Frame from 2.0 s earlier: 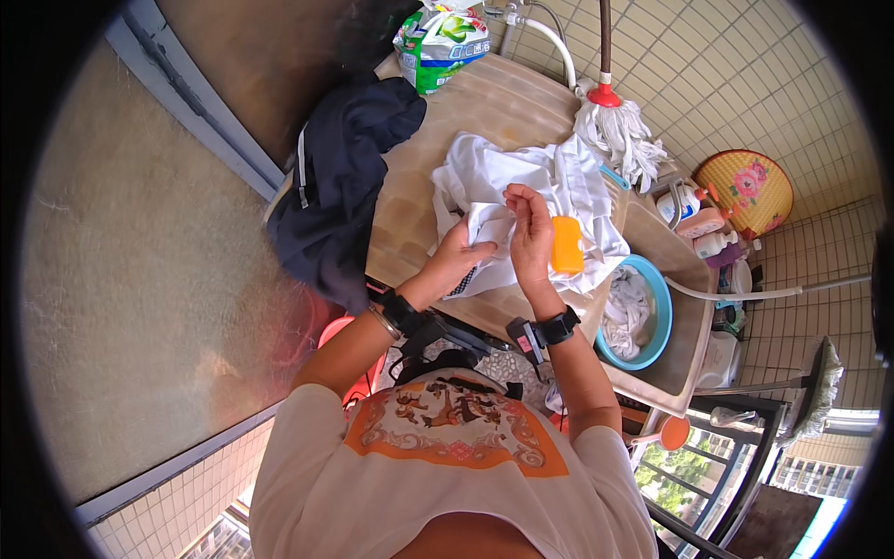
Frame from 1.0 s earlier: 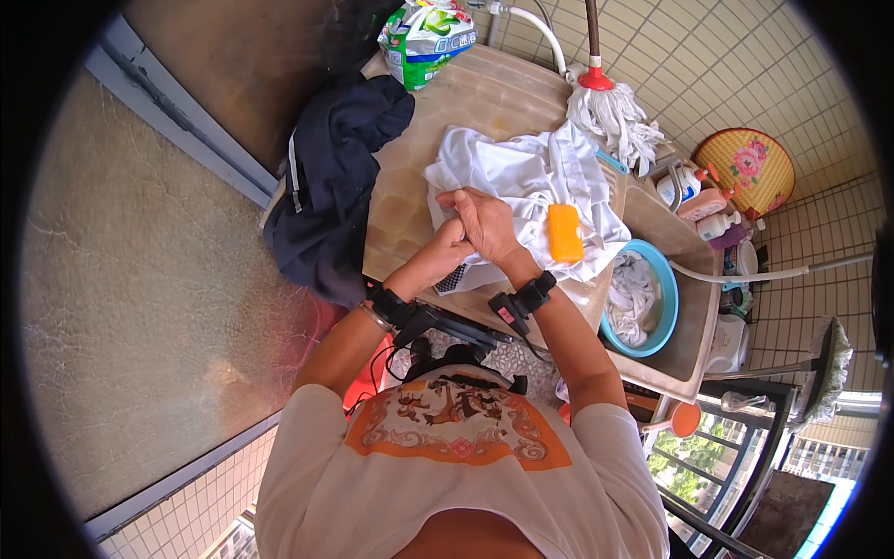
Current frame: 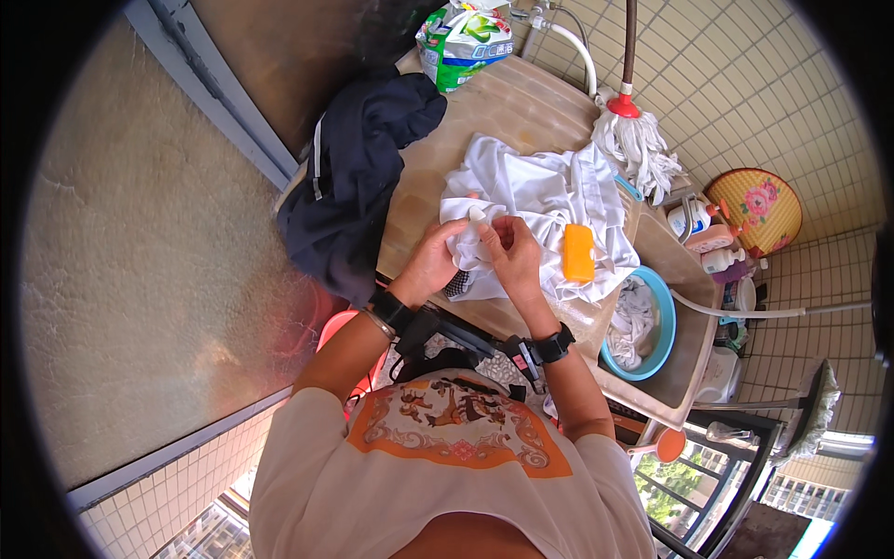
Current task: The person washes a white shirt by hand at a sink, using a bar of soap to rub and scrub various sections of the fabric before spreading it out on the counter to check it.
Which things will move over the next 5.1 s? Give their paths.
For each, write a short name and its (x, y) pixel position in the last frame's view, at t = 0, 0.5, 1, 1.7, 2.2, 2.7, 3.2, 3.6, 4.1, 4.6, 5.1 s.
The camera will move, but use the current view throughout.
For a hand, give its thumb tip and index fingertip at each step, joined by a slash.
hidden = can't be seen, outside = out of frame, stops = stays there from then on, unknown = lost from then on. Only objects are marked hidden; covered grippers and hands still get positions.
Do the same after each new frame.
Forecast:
white shirt with checkered trim: (534, 214) (526, 214) (527, 216) (534, 214) (533, 213) (525, 205) (524, 204) (524, 205) (519, 207) (521, 201) (516, 197)
left hand: (460, 219)/(478, 202) (457, 217)/(462, 202) (464, 222)/(487, 223) (464, 211)/(489, 205) (458, 216)/(485, 213) (446, 197)/(474, 197) (442, 203)/(468, 205) (437, 175)/(459, 183) (442, 142)/(458, 152) (452, 148)/(464, 149) (458, 168)/(474, 173)
right hand: (478, 233)/(495, 230) (473, 230)/(483, 220) (469, 207)/(463, 197) (464, 222)/(476, 194) (487, 195)/(480, 195) (505, 195)/(503, 185) (470, 207)/(469, 200) (518, 202)/(505, 219) (496, 247)/(498, 243) (480, 243)/(490, 231) (457, 226)/(466, 231)

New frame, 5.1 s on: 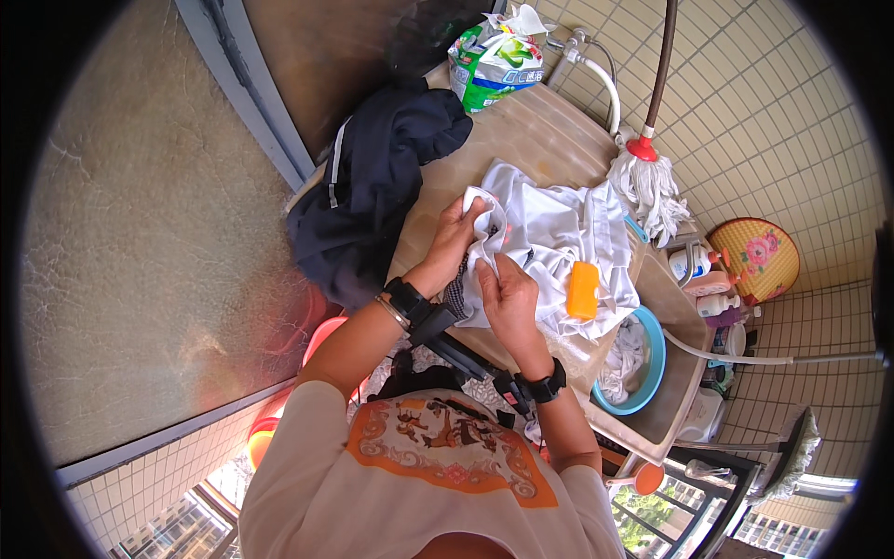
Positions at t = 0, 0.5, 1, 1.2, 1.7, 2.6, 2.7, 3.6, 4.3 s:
left hand: (486, 204)/(501, 210) (452, 214)/(469, 224) (468, 224)/(488, 229) (475, 221)/(494, 227) (471, 228)/(487, 229) (450, 204)/(458, 227) (453, 206)/(464, 224) (438, 224)/(466, 220) (443, 223)/(470, 219)
right hand: (480, 265)/(489, 271) (473, 253)/(473, 243) (477, 228)/(466, 214) (487, 221)/(471, 216) (482, 231)/(482, 205) (461, 296)/(477, 270) (458, 298)/(473, 273) (444, 255)/(445, 228) (447, 248)/(454, 219)

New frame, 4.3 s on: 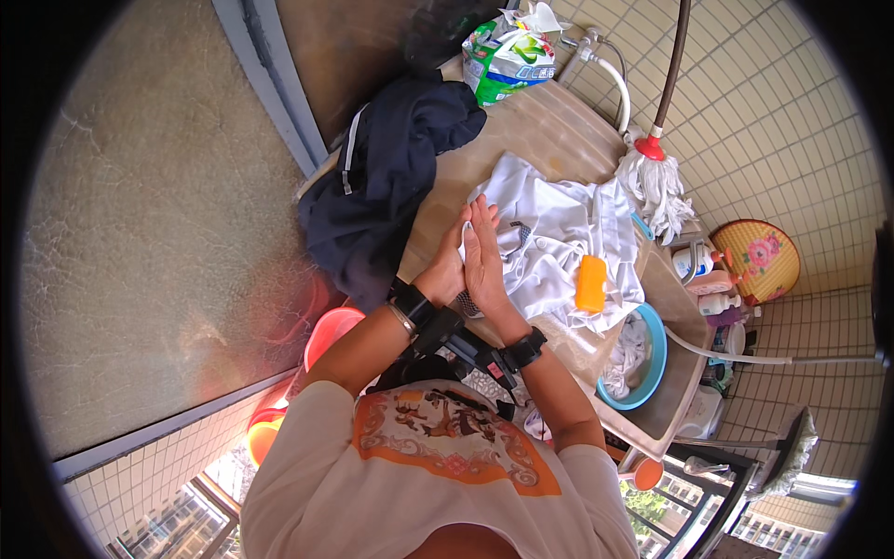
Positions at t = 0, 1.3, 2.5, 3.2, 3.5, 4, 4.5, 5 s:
white shirt with checkered trim: (550, 239) (558, 241) (558, 240) (555, 240) (546, 239) (543, 240) (530, 244) (528, 247)
left hand: (471, 210)/(495, 209) (473, 221)/(496, 220) (467, 207)/(495, 211) (477, 215)/(493, 211) (468, 223)/(479, 228) (442, 204)/(461, 205) (430, 205)/(451, 201) (414, 211)/(439, 208)
right hand: (476, 235)/(481, 208) (489, 216)/(494, 195) (473, 234)/(472, 221) (483, 229)/(486, 204) (472, 260)/(493, 220) (458, 302)/(460, 284) (481, 286)/(481, 277) (463, 317)/(458, 300)

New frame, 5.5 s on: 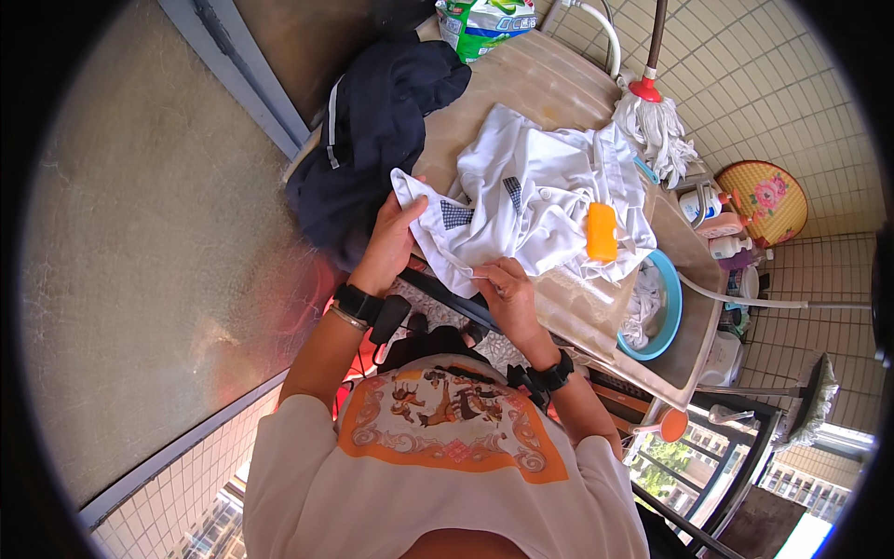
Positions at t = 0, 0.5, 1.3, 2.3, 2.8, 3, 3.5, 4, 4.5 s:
white shirt with checkered trim: (542, 196) (535, 197) (537, 189) (529, 192) (545, 183) (549, 180) (542, 179) (534, 179) (528, 185)
left hand: (424, 200)/(426, 183) (418, 201)/(423, 199) (429, 174)/(428, 165) (377, 164)/(398, 162) (442, 197)/(448, 175) (451, 249)/(473, 237) (428, 267)/(443, 276) (416, 268)/(431, 272) (402, 259)/(415, 257)
right hand: (483, 283)/(478, 273) (514, 224)/(514, 215) (481, 262)/(479, 241) (514, 255)/(513, 243) (498, 203)/(509, 173) (474, 221)/(460, 181) (492, 251)/(474, 211) (475, 266)/(472, 238) (465, 211)/(462, 203)

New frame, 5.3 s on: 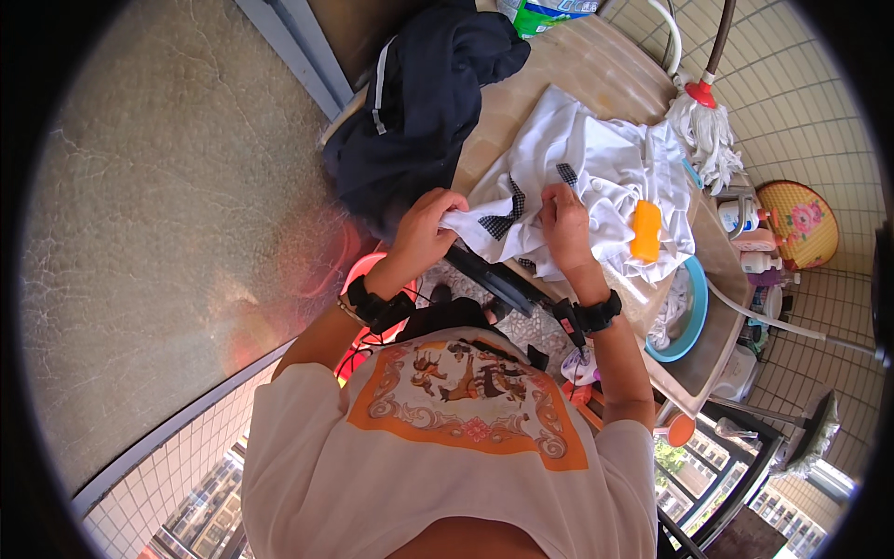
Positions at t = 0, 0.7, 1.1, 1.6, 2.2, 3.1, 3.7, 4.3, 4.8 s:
white shirt with checkered trim: (578, 184) (607, 181) (632, 186) (621, 188) (616, 196) (620, 197) (620, 192) (620, 191) (608, 188)
left hand: (452, 223)/(463, 204) (493, 136)/(490, 125) (539, 144)/(566, 144) (524, 155)/(525, 142) (496, 165)/(540, 161) (487, 172)/(548, 167) (486, 164)/(549, 164) (498, 161)/(547, 162) (516, 198)/(528, 167)
right hand: (555, 201)/(550, 194) (552, 226)/(566, 234) (538, 233)/(542, 228) (558, 214)/(556, 206) (520, 247)/(515, 230) (518, 178)/(529, 143) (518, 161)/(531, 136) (517, 158)/(525, 132) (531, 153)/(521, 172)

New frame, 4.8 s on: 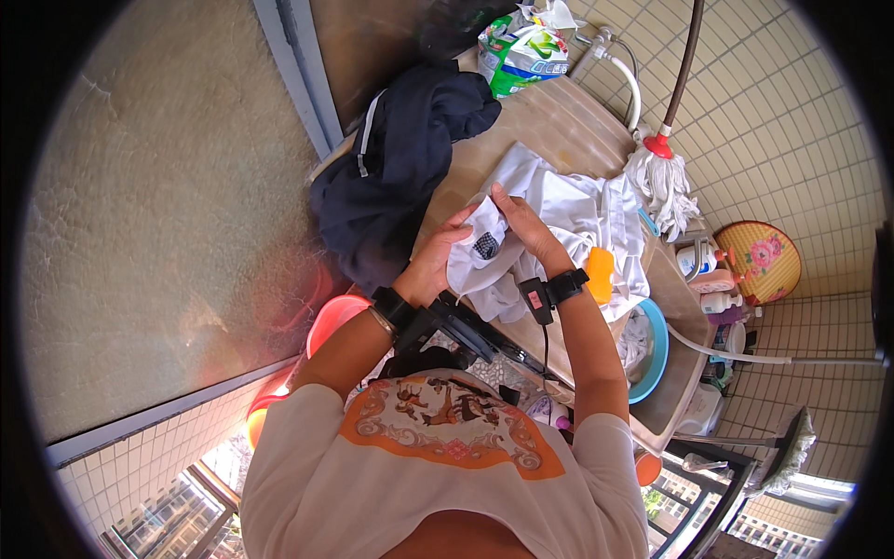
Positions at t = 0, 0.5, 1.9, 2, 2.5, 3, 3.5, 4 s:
white shirt with checkered trim: (555, 226) (547, 234) (566, 234) (567, 236) (556, 232) (546, 230) (555, 233) (560, 247)
left hand: (474, 233)/(486, 208) (452, 219)/(479, 222) (467, 235)/(489, 237) (478, 235)/(498, 238) (463, 239)/(474, 242) (454, 224)/(484, 228) (444, 202)/(473, 205) (470, 218)/(494, 221)
right hand: (489, 196)/(481, 214) (460, 250)/(464, 247) (501, 247)/(494, 243) (519, 236)/(512, 232) (504, 235)/(498, 234) (512, 176)/(526, 183) (614, 202)/(616, 204) (550, 242)/(552, 227)

